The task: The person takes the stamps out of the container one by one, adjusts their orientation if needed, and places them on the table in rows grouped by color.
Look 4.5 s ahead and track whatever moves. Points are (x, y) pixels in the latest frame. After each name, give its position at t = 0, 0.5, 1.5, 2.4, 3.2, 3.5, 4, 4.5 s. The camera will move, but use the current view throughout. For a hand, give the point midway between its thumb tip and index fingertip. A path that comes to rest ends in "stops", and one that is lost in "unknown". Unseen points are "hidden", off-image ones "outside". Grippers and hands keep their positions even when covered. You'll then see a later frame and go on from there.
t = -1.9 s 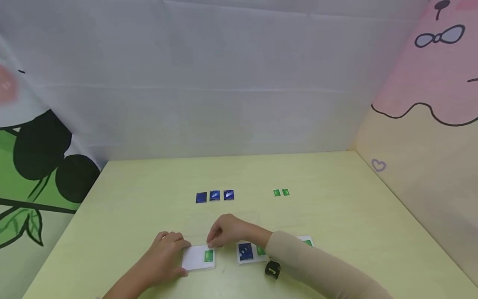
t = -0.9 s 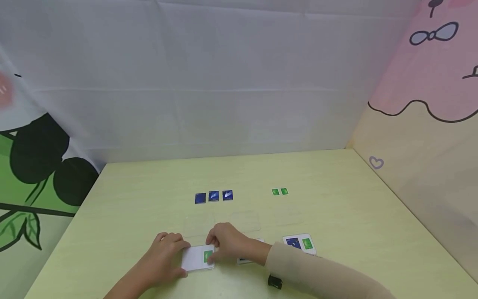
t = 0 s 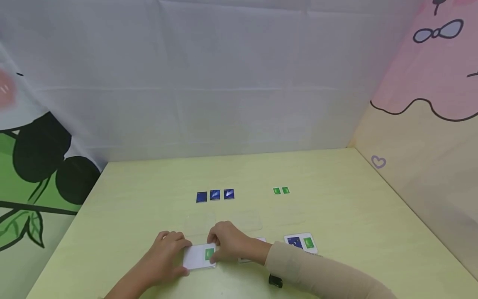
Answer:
small green stamp: (210, 254) (210, 249) (210, 250) (215, 246) (223, 238) (227, 234) (233, 230) (238, 224)
right hand: (204, 252) (204, 249) (205, 246) (210, 240) (217, 231) (221, 227) (227, 222) (232, 217)

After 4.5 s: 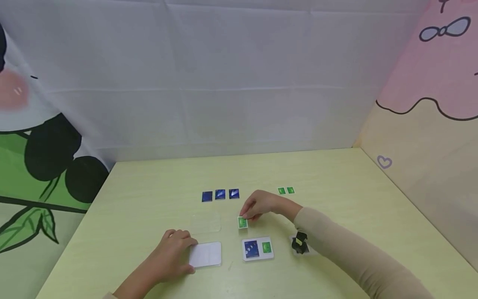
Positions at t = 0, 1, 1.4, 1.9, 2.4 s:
small green stamp: (243, 223) (256, 211) (259, 206) (261, 202) (263, 198)
right hand: (237, 216) (249, 205) (252, 201) (254, 196) (257, 193)

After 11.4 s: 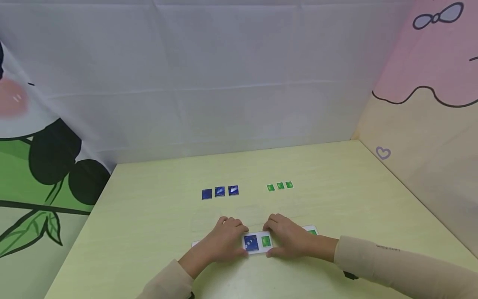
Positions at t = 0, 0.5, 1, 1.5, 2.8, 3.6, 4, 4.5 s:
dark blue stamp: (251, 243) (251, 243) (252, 243) (251, 240) (245, 236) (245, 237) (244, 237) (239, 233)
left hand: (242, 241) (243, 241) (246, 241) (245, 240) (239, 236) (238, 232) (238, 231) (233, 228)

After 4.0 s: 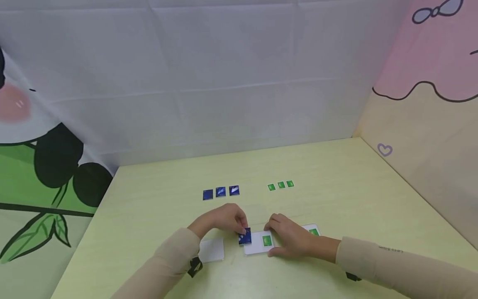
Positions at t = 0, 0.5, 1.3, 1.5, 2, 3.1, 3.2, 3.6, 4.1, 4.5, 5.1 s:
dark blue stamp: (244, 236) (239, 233) (231, 228) (229, 228) (225, 226) (218, 220) (218, 219) (216, 219) (215, 218) (213, 216) (210, 215)
left hand: (238, 231) (233, 227) (225, 223) (223, 222) (220, 220) (213, 215) (212, 215) (210, 213) (209, 213) (208, 212) (206, 210)

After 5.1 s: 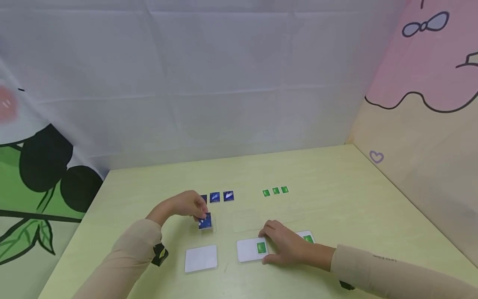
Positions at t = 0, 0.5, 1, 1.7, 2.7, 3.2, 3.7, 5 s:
dark blue stamp: (205, 221) (203, 220) (203, 219) (200, 217) (195, 215) (194, 215) stops
left hand: (200, 215) (199, 214) (198, 214) (196, 213) (190, 211) stops

